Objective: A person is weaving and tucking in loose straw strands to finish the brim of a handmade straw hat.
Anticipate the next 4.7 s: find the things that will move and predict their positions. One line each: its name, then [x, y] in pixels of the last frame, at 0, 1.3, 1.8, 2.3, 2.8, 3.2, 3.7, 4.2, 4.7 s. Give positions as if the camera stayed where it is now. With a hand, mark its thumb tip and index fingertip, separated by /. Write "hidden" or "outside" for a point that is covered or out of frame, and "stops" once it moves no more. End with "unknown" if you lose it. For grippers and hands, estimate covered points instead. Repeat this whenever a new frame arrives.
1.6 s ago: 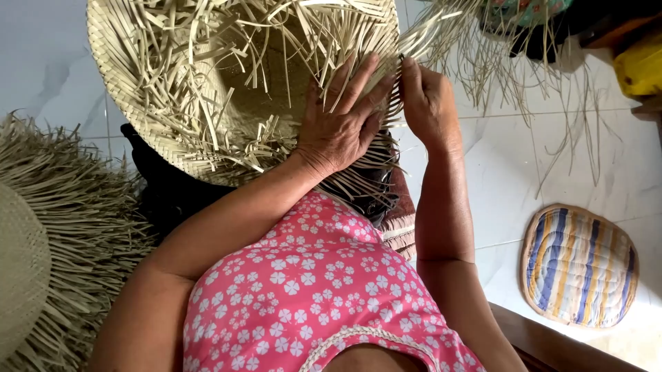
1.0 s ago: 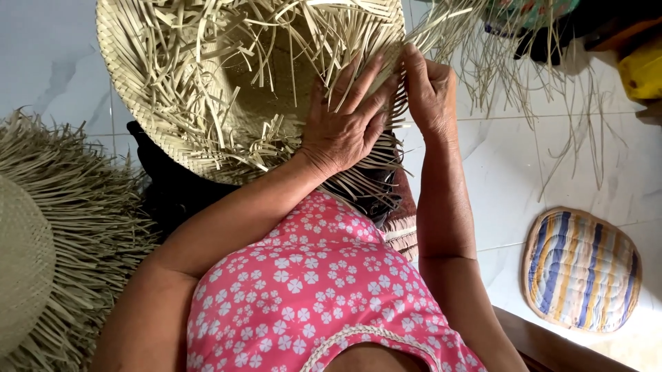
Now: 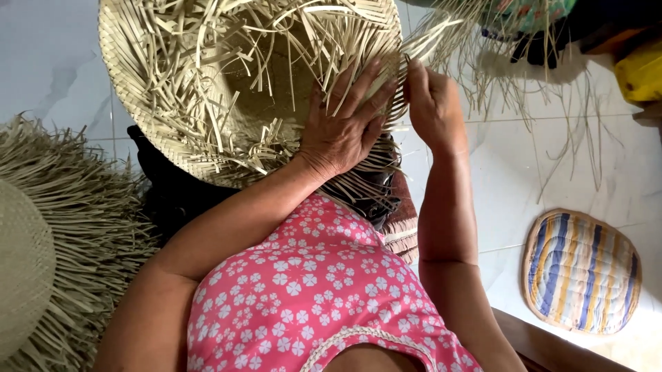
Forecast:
unfinished woven straw hat: [250, 66] [246, 68] [250, 63] [252, 63] [263, 52] [269, 61] [302, 63] [308, 63] [267, 83]
small wooden weaving tool: hidden [524, 121] [535, 131] [545, 139] [555, 147] hidden hidden hidden hidden
left hand: [382, 116]/[393, 81] [380, 114]/[388, 79] [384, 117]/[395, 81] [382, 116]/[393, 82] [389, 113]/[400, 77] [384, 114]/[402, 81] [396, 128]/[418, 94] [184, 167]/[145, 137] [118, 76]/[101, 53]
right hand: [417, 63]/[405, 101] [643, 61]/[581, 97] [417, 55]/[405, 96] [415, 47]/[408, 94] outside/[623, 122] [376, 188]/[384, 179] [363, 182]/[368, 174] [376, 179]/[378, 172] [399, 173]/[408, 166]

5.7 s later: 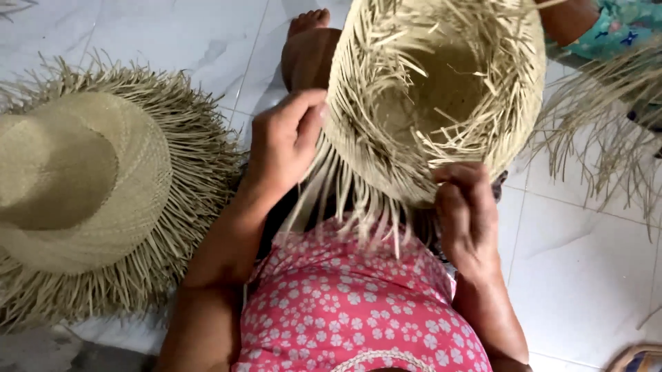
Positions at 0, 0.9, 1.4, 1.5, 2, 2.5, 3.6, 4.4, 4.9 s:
unfinished woven straw hat: [434, 85] [445, 91] [442, 98] [443, 99] [443, 97] [446, 95] [456, 94] stops
left hand: [322, 106]/[329, 99] [321, 131]/[322, 127] [326, 126]/[328, 118] [325, 124]/[327, 116] [327, 124]/[328, 114] [330, 127]/[332, 118] [329, 141]/[340, 125] [314, 146]/[324, 139] [327, 159]/[330, 156]
right hand: [451, 183]/[436, 168] [355, 168]/[345, 148] [357, 162]/[345, 145] [358, 160]/[344, 142] [357, 157]/[342, 138] [359, 152]/[348, 140] [351, 149]/[345, 142] [350, 148]/[350, 141] [353, 147]/[353, 140]

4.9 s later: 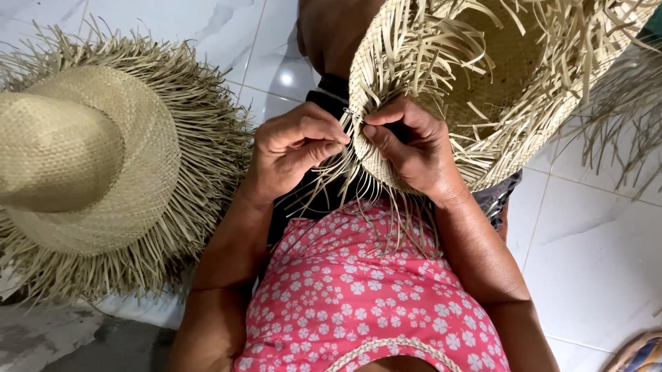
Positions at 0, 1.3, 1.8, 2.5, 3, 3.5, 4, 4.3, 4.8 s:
left hand: [340, 144]/[342, 141] [338, 112]/[336, 101] [339, 120]/[336, 112] [353, 107]/[336, 91] [370, 96]/[354, 109] [355, 91]/[354, 91] [352, 89]/[352, 93] [351, 93]/[342, 110] [351, 98]/[353, 97]
right hand: [367, 130]/[368, 122] [365, 133]/[367, 124] [366, 131]/[365, 121] [361, 131]/[359, 118] [366, 113]/[366, 102] [384, 133]/[364, 103] [408, 162]/[383, 131] [402, 159]/[379, 131] [398, 154]/[385, 133]

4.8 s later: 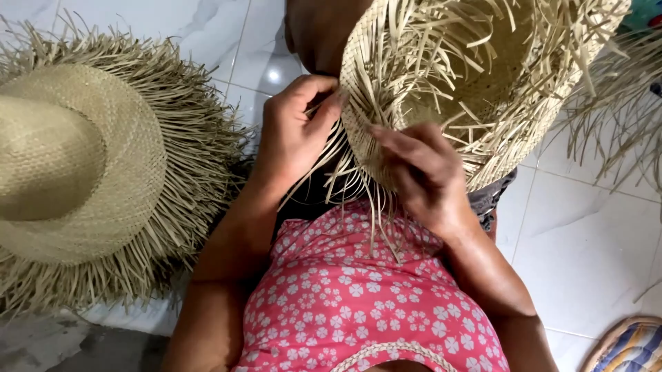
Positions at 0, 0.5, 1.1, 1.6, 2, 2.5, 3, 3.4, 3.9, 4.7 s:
unfinished woven straw hat: [476, 68] [475, 70] [474, 72] [475, 71] [477, 70] [482, 72] [479, 74] [491, 76] stops
left hand: [343, 97]/[345, 95] [338, 98]/[342, 87] [347, 97]/[345, 85] [345, 101]/[345, 90] [337, 110]/[345, 94] [342, 117]/[349, 103] [334, 111]/[344, 92] [328, 104]/[340, 96] [313, 144]/[318, 142] [342, 98]/[349, 96]
right hand: [390, 153]/[377, 132] [377, 136]/[361, 118] [377, 133]/[362, 114] [371, 126]/[361, 113] [376, 133]/[363, 118] [378, 130]/[366, 123] [361, 119]/[359, 111] [360, 114]/[360, 108] [365, 113]/[366, 107] [363, 118]/[369, 113]

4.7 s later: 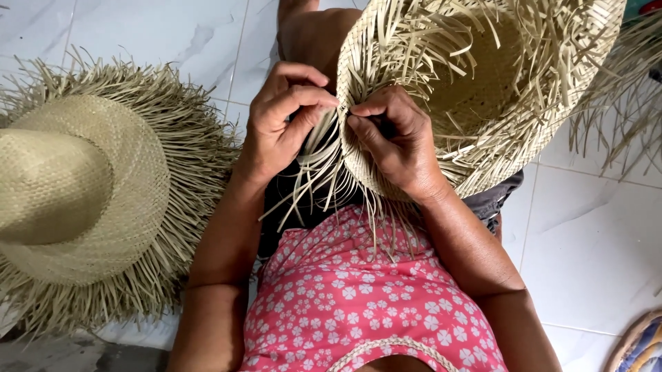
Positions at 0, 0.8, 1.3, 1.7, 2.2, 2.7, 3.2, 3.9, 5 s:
left hand: [329, 106]/[336, 103] [331, 107]/[318, 88] [331, 98]/[312, 65] [297, 97]/[282, 85] [332, 122]/[336, 121] [338, 115]/[335, 108] [341, 114]/[336, 100] [337, 113]/[333, 101] [330, 122]/[337, 108]
right hand: [352, 124]/[356, 119] [354, 123]/[357, 119] [352, 127]/[353, 119] [363, 137]/[347, 112] [413, 186]/[387, 159] [383, 168]/[371, 149] [371, 140]/[356, 127] [363, 138]/[351, 124] [369, 132]/[357, 128]

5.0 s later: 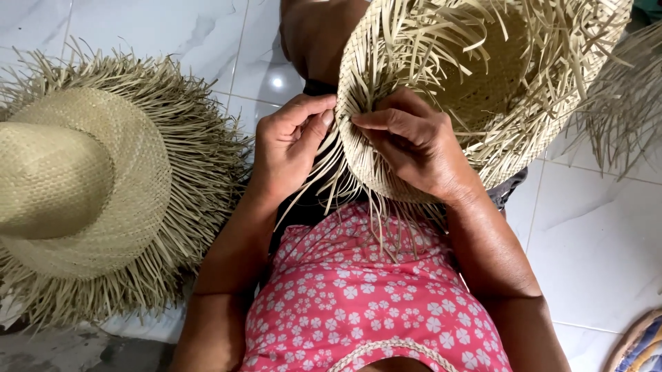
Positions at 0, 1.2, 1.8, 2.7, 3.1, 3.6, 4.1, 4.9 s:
left hand: [330, 116]/[338, 101] [307, 156]/[310, 149] [318, 109]/[320, 111] [297, 99]/[283, 80] [333, 124]/[332, 122] [329, 122]/[331, 119] [332, 119]/[330, 106] [333, 120]/[333, 105]
right hand: [371, 126]/[358, 122] [351, 126]/[352, 121] [352, 126]/[351, 121] [375, 146]/[345, 120] [407, 187]/[384, 158] [472, 188]/[451, 210] [369, 145]/[351, 128] [361, 142]/[345, 130]

